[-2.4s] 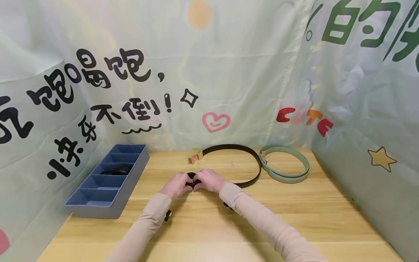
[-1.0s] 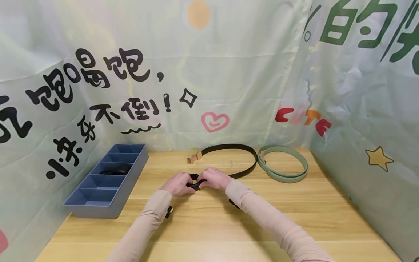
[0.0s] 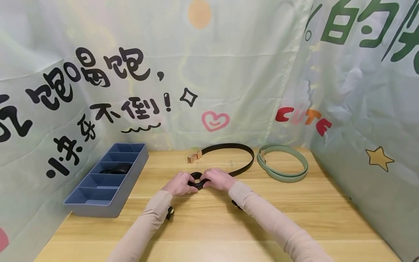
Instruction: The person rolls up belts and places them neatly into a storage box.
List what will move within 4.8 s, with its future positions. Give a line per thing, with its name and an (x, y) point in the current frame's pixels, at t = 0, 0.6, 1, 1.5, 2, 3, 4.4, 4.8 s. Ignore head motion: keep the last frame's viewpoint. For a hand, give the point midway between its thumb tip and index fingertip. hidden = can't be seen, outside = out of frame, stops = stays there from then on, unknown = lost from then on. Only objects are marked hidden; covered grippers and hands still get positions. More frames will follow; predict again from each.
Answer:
left hand: (200, 191) (200, 191) (200, 193) (203, 194) (205, 195) (209, 194) (215, 195) (215, 195)
right hand: (205, 187) (204, 188) (207, 188) (208, 188) (210, 188) (213, 189) (216, 191) (217, 191)

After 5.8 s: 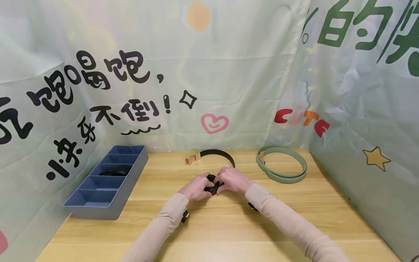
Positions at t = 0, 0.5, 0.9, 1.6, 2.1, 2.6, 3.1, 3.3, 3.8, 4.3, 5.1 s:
black belt with gold buckle: (211, 172) (211, 173) (210, 174) (212, 175) (211, 176) (212, 177) (213, 177) (213, 180) (213, 178) (217, 180) (216, 181)
left hand: (217, 194) (217, 194) (218, 195) (221, 197) (220, 196) (220, 194) (223, 194) (221, 192) (220, 188) (210, 174) (217, 185)

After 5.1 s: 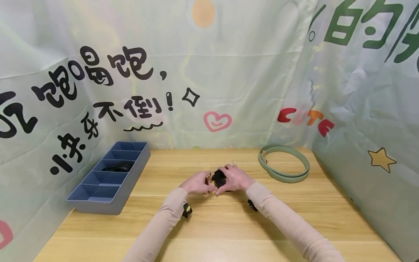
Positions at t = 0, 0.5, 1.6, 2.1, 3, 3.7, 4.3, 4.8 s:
black belt with gold buckle: (218, 179) (218, 180) (217, 182) (214, 182) (204, 182) (182, 172) (149, 160) (118, 159)
left hand: (219, 183) (216, 176) (219, 188) (218, 181) (204, 178) (181, 168) (145, 154) (116, 154)
right hand: (220, 181) (219, 181) (220, 183) (217, 184) (207, 183) (184, 173) (177, 183) (157, 198)

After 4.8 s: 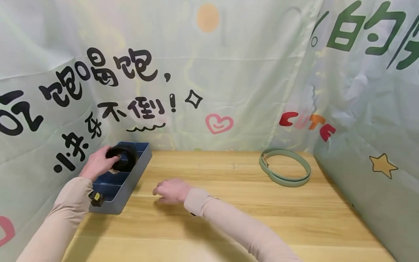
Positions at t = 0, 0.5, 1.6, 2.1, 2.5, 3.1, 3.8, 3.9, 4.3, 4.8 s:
black belt with gold buckle: (122, 159) (113, 170) (113, 176) (112, 177) stops
left hand: (119, 154) (109, 167) (103, 179) unknown
right hand: (159, 199) (128, 205) (120, 213) (120, 213) (125, 210) (181, 195) (246, 173) (254, 172) (274, 175) (271, 177)

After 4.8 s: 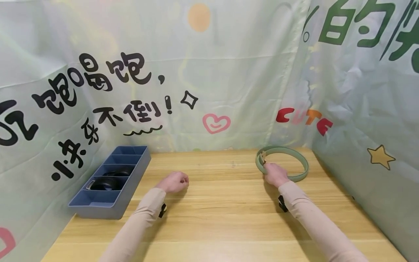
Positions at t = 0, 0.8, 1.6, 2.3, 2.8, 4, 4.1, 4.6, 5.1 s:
green belt: (282, 164) (256, 167) (226, 174) (206, 169) (207, 172) stops
left hand: (191, 186) (205, 188) (210, 189) (193, 179) (221, 196) (225, 197) (224, 198) (226, 198) (222, 189)
right hand: (270, 174) (242, 181) (219, 193) (222, 190) (221, 190) (223, 195) (224, 195) (223, 194) (224, 192)

